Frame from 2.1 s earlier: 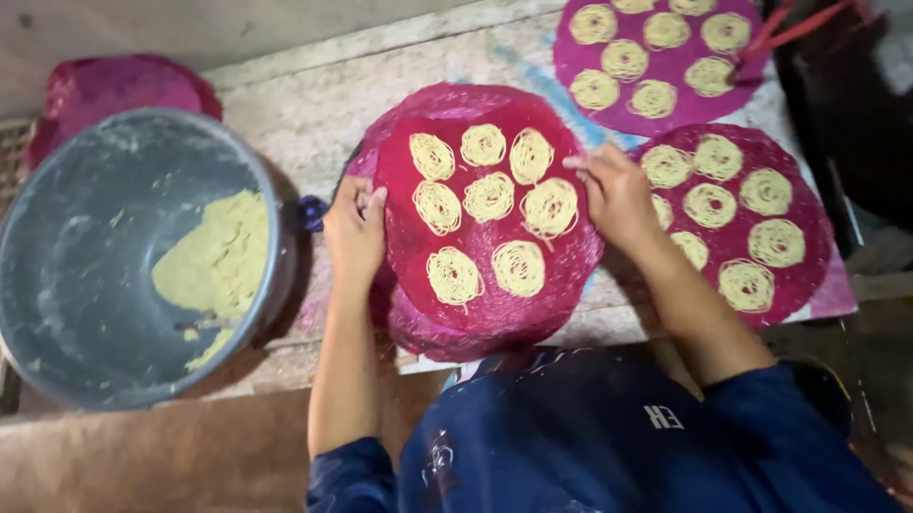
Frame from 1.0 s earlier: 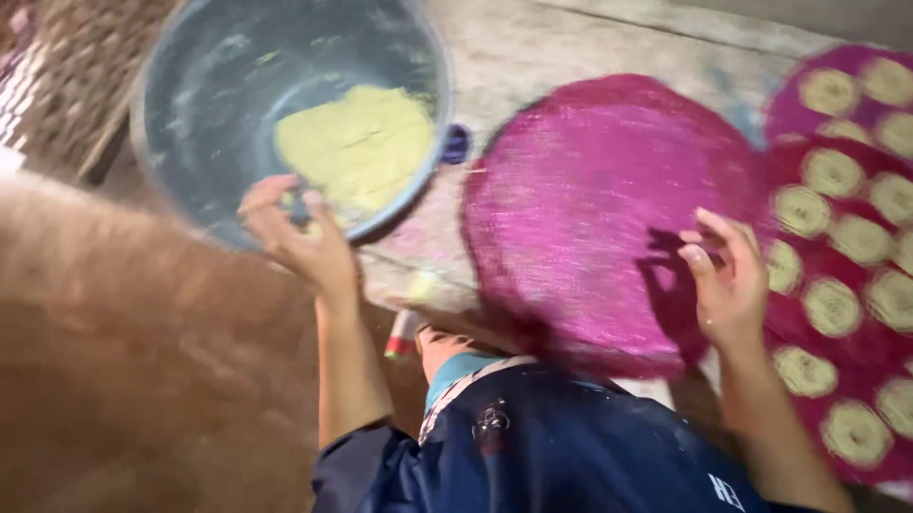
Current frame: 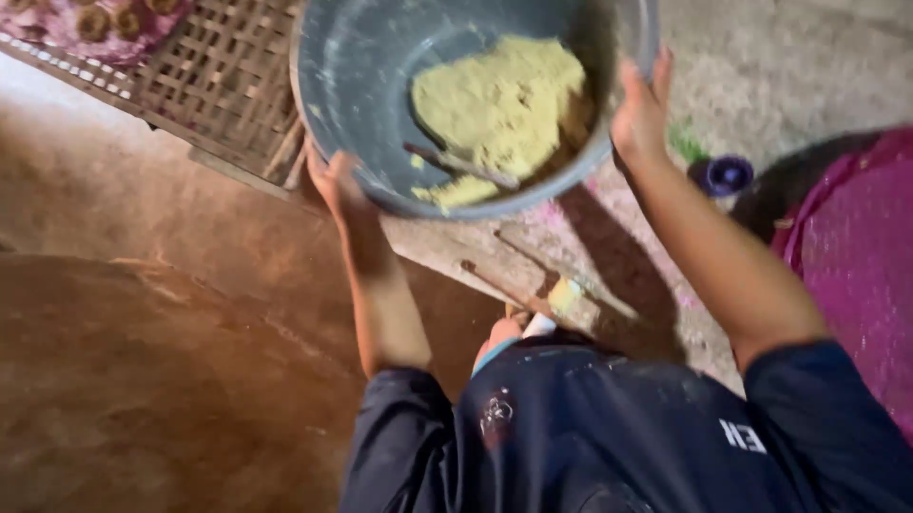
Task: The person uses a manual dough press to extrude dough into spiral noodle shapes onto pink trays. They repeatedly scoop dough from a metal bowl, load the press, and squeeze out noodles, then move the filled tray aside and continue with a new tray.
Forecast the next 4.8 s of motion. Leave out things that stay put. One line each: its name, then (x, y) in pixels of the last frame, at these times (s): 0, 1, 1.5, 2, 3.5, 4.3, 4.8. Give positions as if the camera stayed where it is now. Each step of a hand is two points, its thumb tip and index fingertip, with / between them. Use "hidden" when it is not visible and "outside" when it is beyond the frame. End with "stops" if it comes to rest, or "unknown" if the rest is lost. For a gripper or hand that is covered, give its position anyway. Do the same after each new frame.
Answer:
large gray bowl: (475, 78) (409, 75) stops
wooden dough press: (556, 296) (740, 288) outside outside outside (797, 234) (788, 213)
stack of pink mesh trays: (863, 271) (863, 271) outside outside (880, 284) outside outside
lump of yellow dough: (499, 111) (713, 64) stops
left hand: (345, 150)/(322, 113) (700, 287)/(673, 232) (803, 286)/(811, 282) (804, 300)/(818, 293) (724, 295)/(733, 286) (797, 99)/(824, 105) (778, 79)/(805, 92)
right hand: (633, 67)/(656, 38) (786, 404)/(784, 346) outside outside outside outside/(909, 309) outside/(908, 285)

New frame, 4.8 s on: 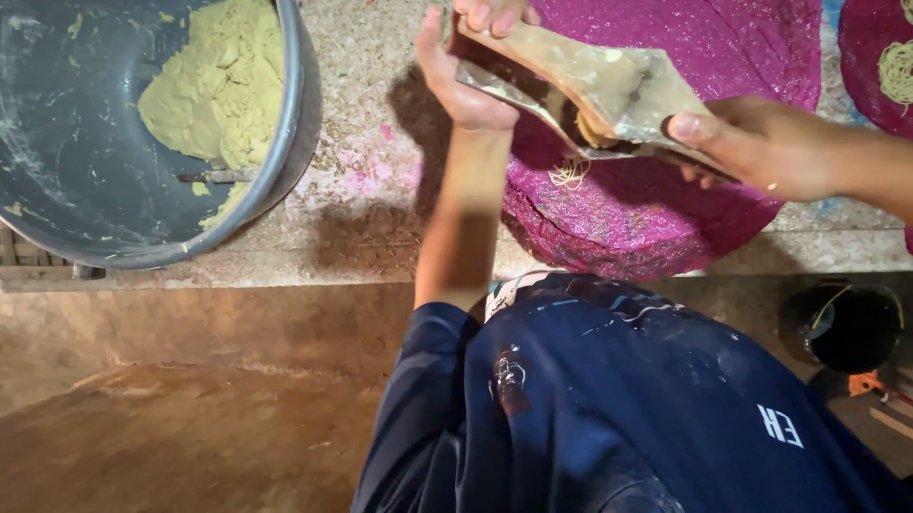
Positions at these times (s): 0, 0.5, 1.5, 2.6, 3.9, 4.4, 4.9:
wooden dough press: (606, 103) (602, 88) (657, 56) (636, 105) (601, 57) (596, 19) outside
left hand: (428, 16)/(464, 21) outside/(457, 4) (534, 168)/(550, 129) outside outside (508, 40)/(523, 26) (521, 50)/(527, 8)
right hand: (679, 123)/(692, 170) (680, 107)/(690, 167) (725, 98)/(709, 131) (709, 113)/(689, 169) (672, 57)/(695, 112) (665, 41)/(689, 79) (750, 6)/(719, 71)

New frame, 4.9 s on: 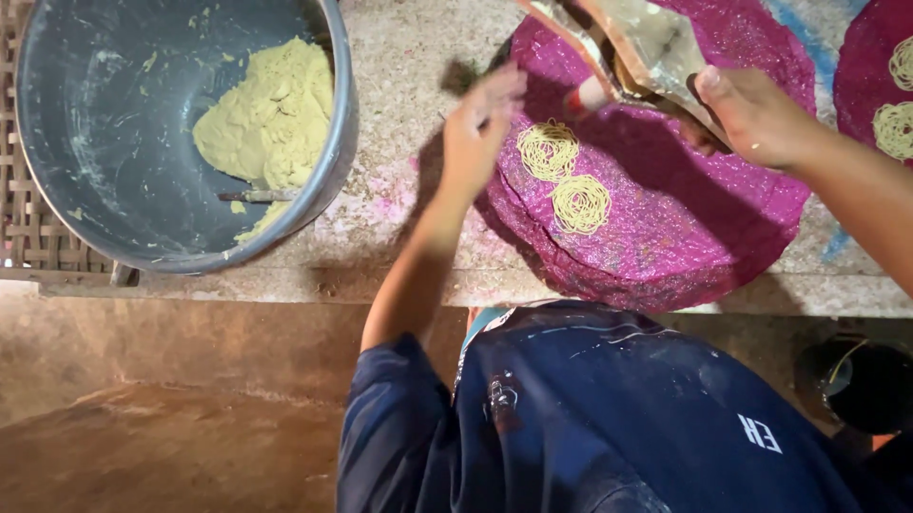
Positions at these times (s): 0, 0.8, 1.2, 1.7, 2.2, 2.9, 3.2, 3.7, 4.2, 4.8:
wooden dough press: (639, 60) (634, 61) (661, 47) (670, 36) (649, 27) (571, 139) (563, 467) (424, 485) (366, 314) outside
left hand: (509, 97)/(515, 63) outside/(540, 5) outside outside (560, 29)/(572, 54) (583, 154)/(598, 114) (431, 272)/(456, 222) (315, 373)/(356, 341) (390, 385)/(382, 338) outside
right hand: (700, 71)/(682, 125) (687, 61)/(697, 91) (723, 45)/(729, 80) (729, 39)/(737, 64) (709, 49)/(716, 58) (712, 212)/(749, 138) outside/(732, 470) outside (409, 430)/(337, 442) (163, 253)/(112, 248)

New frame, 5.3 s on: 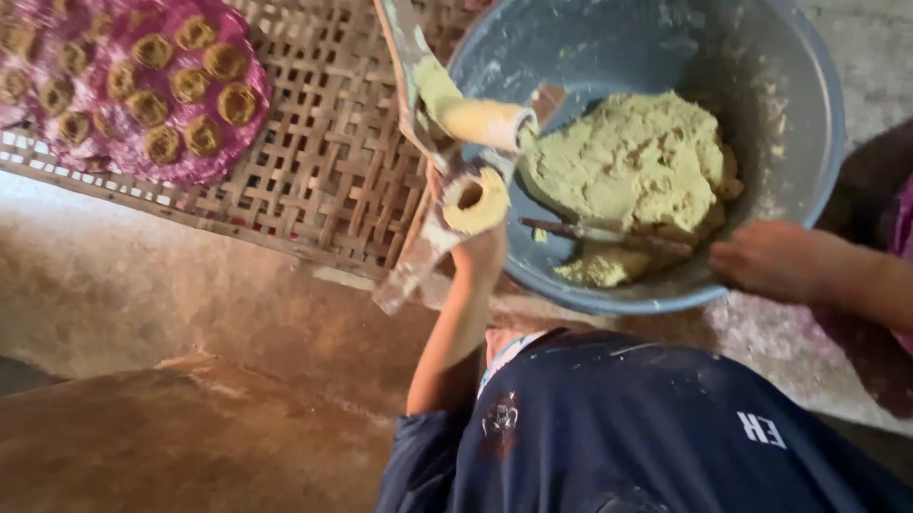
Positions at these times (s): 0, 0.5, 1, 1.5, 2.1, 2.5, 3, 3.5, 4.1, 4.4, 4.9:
wooden dough press: (464, 164) (451, 135) (448, 141) (466, 149) (466, 158) (451, 134) (462, 131) (463, 157) (464, 129) (465, 114) (467, 111)
wooden dough stick: (605, 237) (565, 235) (701, 141) (780, 76) (780, 76) (780, 76) (780, 76) (780, 76) (780, 76) (780, 76) (793, 80)
lump of yellow dough: (631, 171) (631, 171) (631, 171) (627, 207) (622, 228) (621, 176) (621, 190) (629, 188) (621, 177) (610, 187) (610, 187)
left hand: (499, 185)/(448, 149) (486, 156)/(441, 117) (482, 166)/(431, 124) (497, 166)/(452, 126) (499, 177)/(458, 145) (484, 158)/(444, 125) (494, 156)/(464, 119) (496, 177)/(467, 146) (496, 154)/(461, 119) (497, 151)/(474, 122) (496, 148)/(467, 113)
right hand: (737, 280)/(729, 267) (573, 230)/(575, 215) (765, 156)/(763, 158) (667, 88)/(664, 111) (580, 133)/(571, 153) (587, 267)/(549, 236) (546, 254)/(525, 236) (543, 278)/(510, 245) (568, 235)/(544, 172) (637, 99)/(641, 84) (690, 154)/(686, 159)

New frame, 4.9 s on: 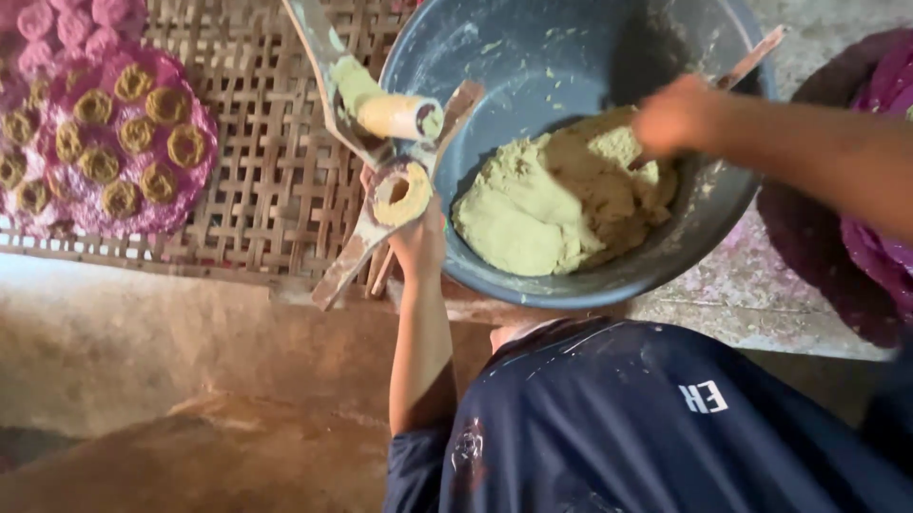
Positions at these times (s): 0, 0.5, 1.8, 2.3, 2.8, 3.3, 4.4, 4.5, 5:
wooden dough press: (392, 160) (408, 162) (482, 173) (474, 164) (459, 147) (403, 121) (491, 153) (472, 146) (492, 142)
wooden dough stick: (720, 86) hidden (453, 309) (425, 280) (444, 210) (415, 174) (514, 197) (526, 173) (524, 178)
left hand: (431, 191)/(392, 162) (440, 184)/(395, 151) (488, 191)/(464, 142) (484, 170)/(480, 137) (472, 163)/(460, 126) (430, 143)/(376, 103) (518, 175)/(499, 130) (501, 169)/(482, 128) (511, 164)/(486, 109)
right hand: (642, 147)/(640, 152) (543, 179)/(536, 179) (529, 192)/(518, 184) (499, 196)/(490, 178) (550, 161)/(521, 149) (511, 187)/(466, 137) (548, 178)/(544, 164) (627, 148)/(601, 123) (563, 177)/(555, 161)

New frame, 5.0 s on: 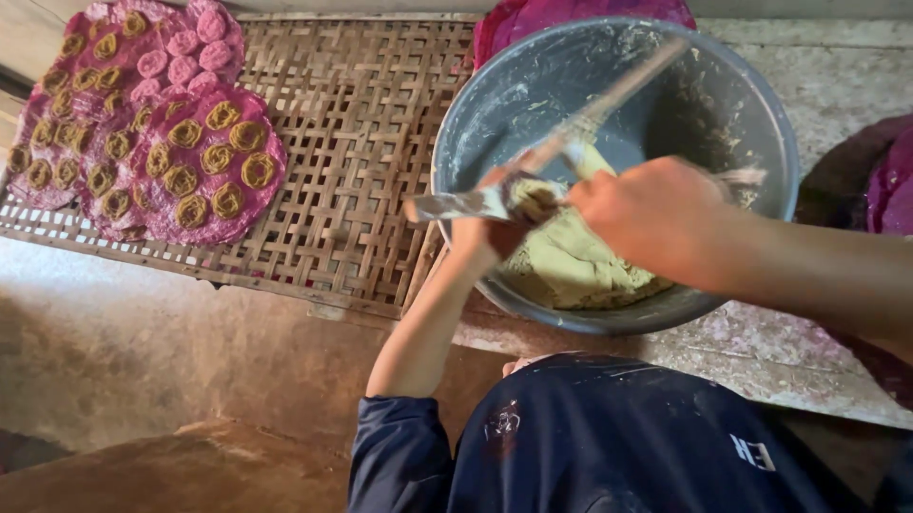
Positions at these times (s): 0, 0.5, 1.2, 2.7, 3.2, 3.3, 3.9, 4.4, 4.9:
wooden dough press: (531, 185) (478, 131) outside outside (911, 253) outside (856, 230) (875, 213) (879, 216)
stack of pink mesh trays: (892, 207) (892, 207) (892, 207) outside outside stops
wooden dough stick: (568, 202) (553, 211) (515, 195) stops
left hand: (545, 207)/(529, 156) (475, 150)/(432, 102) (854, 371)/(848, 319) (763, 266)/(756, 242) (784, 115)/(869, 111) (824, 129)/(908, 102) (760, 120)/(789, 110) (757, 104)/(791, 103) (775, 107)/(803, 107)
right hand: (597, 214)/(590, 201) (584, 238)/(573, 213) outside outside outside/(891, 309) outside/(899, 345) outside/(889, 337) outside/(904, 314) outside

